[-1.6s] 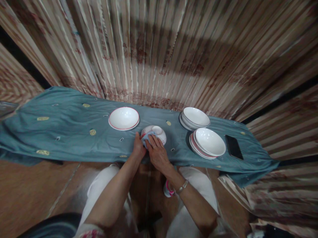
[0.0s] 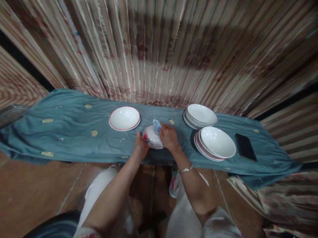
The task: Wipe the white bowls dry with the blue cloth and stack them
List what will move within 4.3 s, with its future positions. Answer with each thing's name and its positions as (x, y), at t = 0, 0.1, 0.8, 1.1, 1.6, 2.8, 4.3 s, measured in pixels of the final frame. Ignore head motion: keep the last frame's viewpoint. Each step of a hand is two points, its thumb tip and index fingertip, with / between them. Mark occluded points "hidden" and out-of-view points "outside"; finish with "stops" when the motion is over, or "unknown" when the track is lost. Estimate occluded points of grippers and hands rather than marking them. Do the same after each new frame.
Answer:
light blue cloth: (157, 127) (158, 127) (158, 133) (154, 133) (154, 129) (156, 133) (162, 130)
right hand: (160, 128)/(159, 125) (161, 129)/(159, 125) (159, 137)/(156, 132) (155, 137)/(153, 130) (158, 131)/(156, 126) (152, 138)/(147, 132) (162, 132)/(162, 127)

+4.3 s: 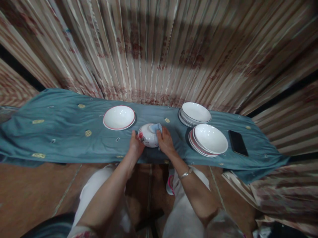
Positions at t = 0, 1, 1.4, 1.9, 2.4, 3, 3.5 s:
white bowl with red flower pattern: (149, 136) (150, 134) (150, 135) (152, 134) (154, 127) (155, 129) (158, 131)
light blue cloth: (157, 129) (152, 140) (152, 138) (156, 135) (161, 132) (167, 137) (173, 134)
left hand: (135, 131)/(146, 128) (136, 130)/(148, 127) (137, 129)/(148, 127) (150, 132)/(149, 130) (156, 131)/(153, 128) (161, 139)/(164, 136) (159, 144)/(167, 143)
right hand: (158, 130)/(157, 126) (156, 143)/(151, 136) (157, 141)/(152, 132) (160, 137)/(156, 128) (165, 133)/(162, 125) (170, 129)/(166, 129) (174, 127)/(170, 129)

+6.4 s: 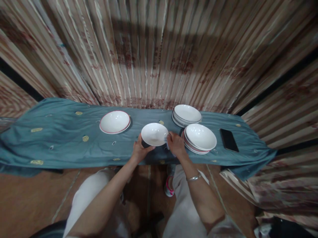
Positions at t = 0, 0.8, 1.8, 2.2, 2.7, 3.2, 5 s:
white bowl with red flower pattern: (155, 135) (159, 126) (204, 134) stops
light blue cloth: (168, 145) (174, 145) (227, 159) (224, 158) (222, 157) (188, 164) (131, 130)
left hand: (155, 146)/(145, 131) (157, 140)/(146, 120) (201, 145)/(192, 126) (199, 145)/(191, 127) (193, 140)/(179, 123) (142, 133)/(142, 142) (113, 129)/(104, 122)
right hand: (169, 135)/(167, 132) (177, 130)/(171, 127) (221, 143)/(218, 137) (219, 143)/(216, 137) (219, 141)/(217, 137) (180, 148)/(173, 148) (130, 121)/(130, 119)

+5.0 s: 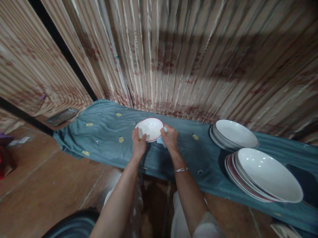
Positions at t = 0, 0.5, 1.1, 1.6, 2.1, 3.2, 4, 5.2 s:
light blue cloth: (162, 138) (176, 140) (198, 162) (182, 143) (183, 144) (169, 140) (179, 150) (171, 141)
white bowl with red rim: (150, 129) (160, 128) (181, 145) (180, 145) (182, 146) (185, 145) stops
left hand: (145, 134)/(139, 125) (151, 132)/(143, 122) (172, 146)/(164, 134) (171, 148)/(164, 135) (175, 150)/(173, 142) (176, 151)/(174, 142) (174, 149)/(172, 141) (174, 150)/(170, 138)
right hand: (163, 129)/(162, 126) (176, 128)/(173, 126) (197, 146)/(196, 147) (184, 134)/(185, 131) (186, 143)/(184, 136) (172, 145)/(167, 139) (184, 152)/(182, 153) (174, 141)/(169, 140)

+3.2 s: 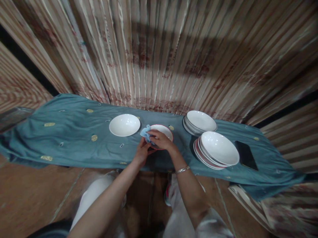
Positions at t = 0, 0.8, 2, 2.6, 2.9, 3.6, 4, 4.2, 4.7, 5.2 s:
light blue cloth: (146, 134) (156, 142) (149, 135) (154, 143) (162, 140) (163, 133) (163, 136) (161, 138) (160, 138) (158, 137)
right hand: (150, 138)/(145, 133) (160, 143)/(160, 144) (151, 134)/(147, 134) (157, 146)/(154, 147) (164, 139)/(163, 141) (170, 125)/(171, 122) (166, 126)/(166, 126) (166, 127)/(166, 132) (163, 136)/(162, 136) (161, 141)/(160, 140)

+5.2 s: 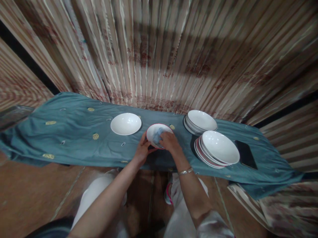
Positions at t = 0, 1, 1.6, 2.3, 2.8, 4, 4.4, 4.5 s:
light blue cloth: (158, 136) (153, 131) (146, 134) (159, 148) (169, 135) (158, 128) (155, 140) (157, 142)
right hand: (162, 140)/(161, 138) (155, 129)/(153, 123) (148, 136)/(143, 135) (162, 149)/(157, 149) (170, 139)/(166, 141) (152, 138)/(148, 136) (156, 142)/(154, 146) (158, 142)/(157, 147)

